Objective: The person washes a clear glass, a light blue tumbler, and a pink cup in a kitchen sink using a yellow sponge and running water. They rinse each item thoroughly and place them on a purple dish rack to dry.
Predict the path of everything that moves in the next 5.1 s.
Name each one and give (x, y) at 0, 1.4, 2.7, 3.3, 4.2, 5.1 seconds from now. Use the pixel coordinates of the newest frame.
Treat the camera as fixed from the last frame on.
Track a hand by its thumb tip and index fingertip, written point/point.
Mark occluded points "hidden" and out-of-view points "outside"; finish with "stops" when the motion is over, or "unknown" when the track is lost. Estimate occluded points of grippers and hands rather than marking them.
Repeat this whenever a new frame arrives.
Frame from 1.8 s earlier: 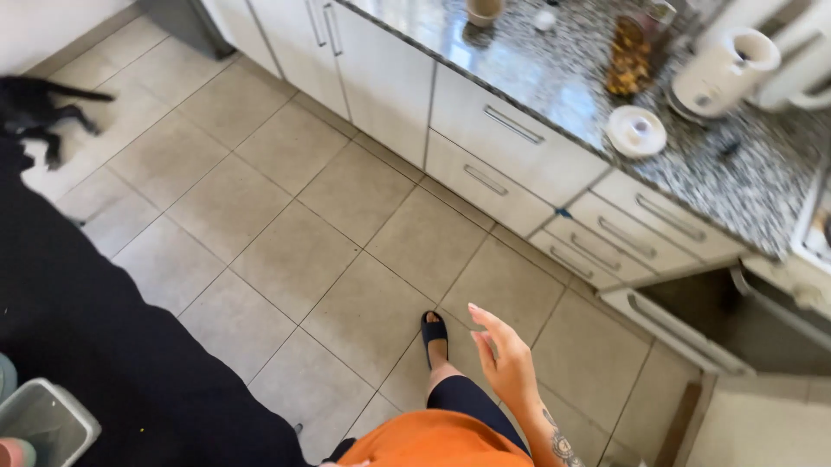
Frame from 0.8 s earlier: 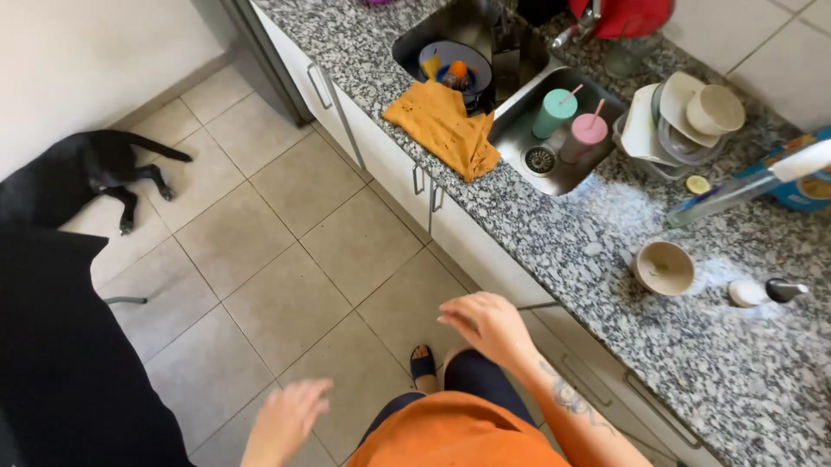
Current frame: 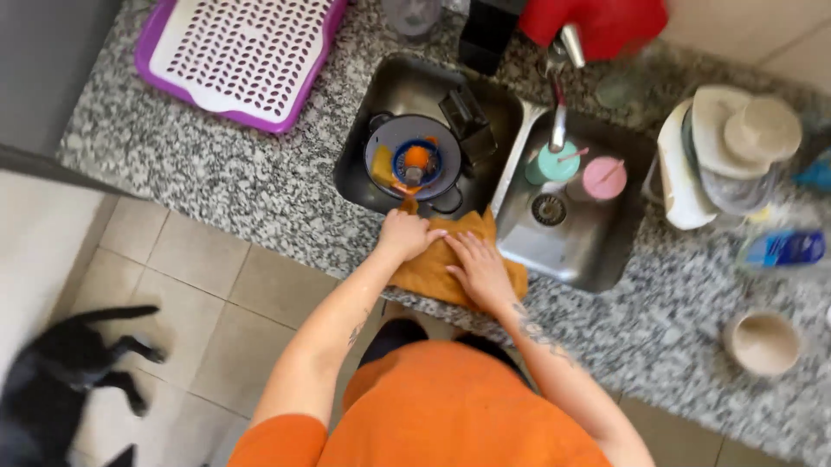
yellow sponge: (382, 165) (484, 84) (509, 170) (513, 178) (595, 135) (524, 172)
clear drinking glass: (618, 86) (618, 86) (618, 86) (618, 86) (618, 86) (481, 183)
chrome swivel faucet: (558, 101) (558, 101) (534, 114) (532, 85) stops
left hand: (442, 228)/(423, 226) (430, 35)/(449, 7) (557, 37)/(565, 19) (434, 101)/(437, 73) (446, 181)/(455, 172) (489, 128)/(480, 149)
right hand: (446, 267)/(445, 234) (478, 55)/(489, 57) (531, 145)/(514, 134) (531, 138)/(521, 145) (581, 114)/(601, 97) (499, 148)/(524, 147)

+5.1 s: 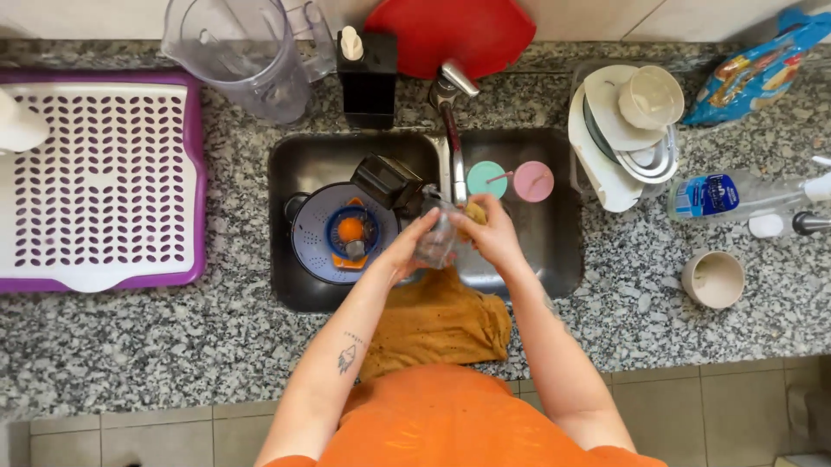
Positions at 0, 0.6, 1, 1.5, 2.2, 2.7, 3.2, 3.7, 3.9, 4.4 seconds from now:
yellow sponge: (475, 211) (452, 232) (449, 230) hidden hidden (529, 228) stops
clear drinking glass: (439, 236) (435, 246) (427, 244) (431, 243) (447, 214) (459, 234) (438, 223) (443, 228) (423, 223) (431, 231)
left hand: (437, 208)/(428, 213) (451, 227)/(446, 228) (438, 231)/(437, 232) (442, 274)/(446, 219) (505, 265)/(522, 213) (479, 219)/(465, 216) (441, 233)/(438, 211) (448, 195)/(454, 225) (434, 229)/(424, 218) (403, 226)/(419, 229)
right hand: (452, 218)/(473, 204) (443, 205)/(450, 212) (440, 209)/(438, 220) (435, 282)/(430, 267) (489, 215)/(472, 224) (471, 253)/(480, 234) (438, 249)/(431, 217) (447, 255)/(433, 247) (436, 239)/(426, 230) (433, 255)/(446, 254)

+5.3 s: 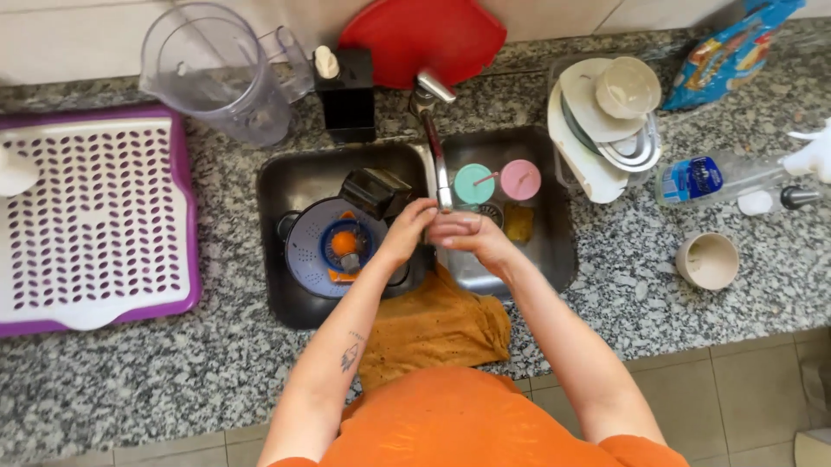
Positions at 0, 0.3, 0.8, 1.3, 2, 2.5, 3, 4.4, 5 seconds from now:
yellow sponge: (519, 223) (519, 223) (519, 223) (519, 223) (519, 223) (519, 223) (519, 223) (497, 254) (460, 238)
clear drinking glass: (448, 227) (448, 232) (419, 233) (418, 235) (385, 248) (122, 239) (376, 244) (441, 227) (435, 244)
left hand: (437, 215)/(436, 207) (470, 196)/(473, 214) (413, 221)/(417, 219) (403, 224)/(420, 223) (404, 253)/(372, 225) (168, 242)/(106, 223) (384, 265)/(369, 212) (463, 250)/(440, 209) (456, 269)/(434, 230)
right hand: (442, 245)/(438, 220) (446, 261)/(435, 243) (428, 254)/(412, 241) (416, 244)/(410, 239) (436, 222)/(421, 231) (428, 206)/(425, 220) (372, 290)/(391, 221) (494, 235)/(500, 232) (449, 226)/(451, 223)

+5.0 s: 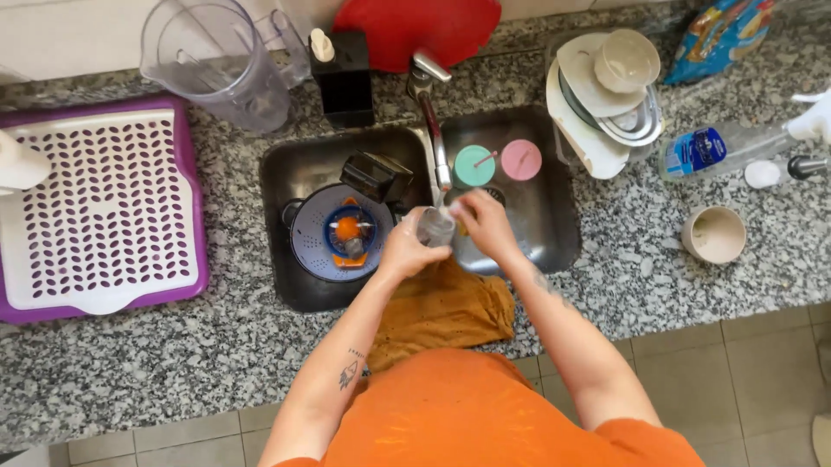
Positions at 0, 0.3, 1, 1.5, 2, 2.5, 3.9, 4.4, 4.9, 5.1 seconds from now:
yellow sponge: (461, 221) (461, 220) (477, 209) (487, 203) stops
clear drinking glass: (436, 227) (442, 223) (439, 204) (425, 194) (431, 212) (434, 214) (104, 139) (118, 145) stops
light blue tumbler: (474, 167) (474, 167) (474, 167) (474, 167) (474, 167) (474, 167) (474, 167) (474, 167) (473, 170) (480, 201)
light blue lid with pink straw: (474, 165) (474, 165) (474, 165) (474, 165) (474, 165) (474, 165) (474, 165) (474, 165) (474, 166) (481, 196)
left hand: (458, 251)/(435, 213) (464, 248)/(439, 207) (460, 220)/(436, 186) (452, 207)/(422, 174) (388, 198)/(416, 206) (398, 220)/(420, 218) (143, 139)/(72, 130) (208, 196)/(168, 183) (418, 277)/(416, 263) (446, 264)/(442, 246)
right hand: (449, 209)/(451, 205) (452, 207)/(454, 203) (460, 197)/(458, 183) (441, 191)/(440, 178) (444, 213)/(456, 190) (436, 237)/(439, 233) (460, 204)/(460, 204) (497, 253)/(489, 245) (456, 186)/(497, 154) (472, 218)/(497, 179)

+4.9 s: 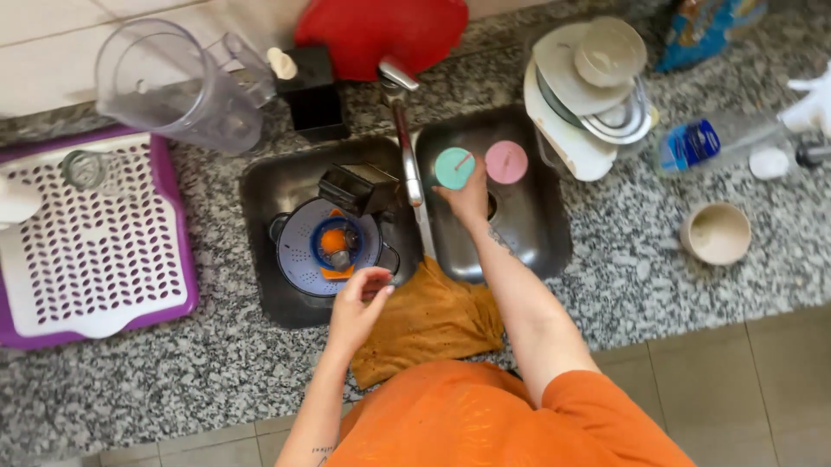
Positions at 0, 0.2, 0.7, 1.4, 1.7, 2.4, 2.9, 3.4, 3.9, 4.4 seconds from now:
yellow sponge: (475, 203) (475, 203) (475, 203) (475, 203) (475, 203) (475, 203) (475, 203) (475, 203) (475, 203) (496, 194)
light blue tumbler: (454, 171) (463, 203) (484, 244) (470, 269) (478, 270) (471, 257) (513, 236) (457, 252) (449, 239) (457, 202)
light blue lid with pink straw: (454, 167) (463, 199) (484, 240) (470, 269) (473, 271) (460, 268) (478, 213) (493, 193) (516, 259) (515, 250)
chrome swivel faucet: (406, 145) (406, 145) (406, 145) (406, 145) (406, 145) (406, 145) (437, 133) (445, 131) stops
left hand: (391, 288)/(388, 274) (421, 274)/(417, 255) (416, 297)/(414, 284) (460, 270)/(469, 236) (467, 290)/(470, 249) (452, 286)/(454, 240) (460, 220)/(449, 162) (483, 221)/(446, 227) (464, 201)/(432, 214) (457, 165)/(437, 182)
right hand: (435, 190)/(477, 155) (453, 222)/(477, 181) (498, 244)/(482, 218) (483, 269)/(460, 245) (486, 275)/(467, 250) (473, 278)/(469, 242) (505, 267)/(537, 235) (490, 219)/(484, 208) (499, 231)/(499, 232) (497, 203)/(499, 180)

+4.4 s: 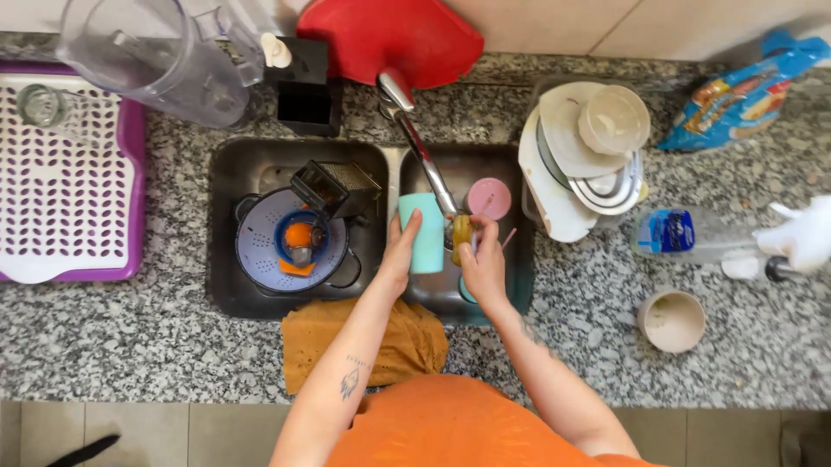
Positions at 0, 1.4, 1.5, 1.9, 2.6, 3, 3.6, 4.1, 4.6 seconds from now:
yellow sponge: (462, 233) hidden hidden (472, 208) hidden hidden (450, 254) stops
light blue tumbler: (422, 232) (412, 255) (416, 248) (413, 261) (429, 228) (435, 230) (422, 235) (417, 246) (451, 216)
left hand: (424, 201)/(405, 207) (418, 281)/(409, 233) (411, 283)/(410, 229) (407, 228)/(410, 229) (382, 224)/(396, 224) (386, 226)/(397, 226) (386, 223)/(391, 229) (413, 236)/(409, 218) (440, 191)/(434, 187)
right hand: (461, 243)/(469, 221) (401, 212)/(413, 229) (398, 202)/(410, 224) (437, 229)/(436, 218) (434, 247)/(440, 247) (434, 253)/(438, 252) (442, 231)/(444, 229) (426, 194)/(436, 210) (446, 214)/(475, 195)

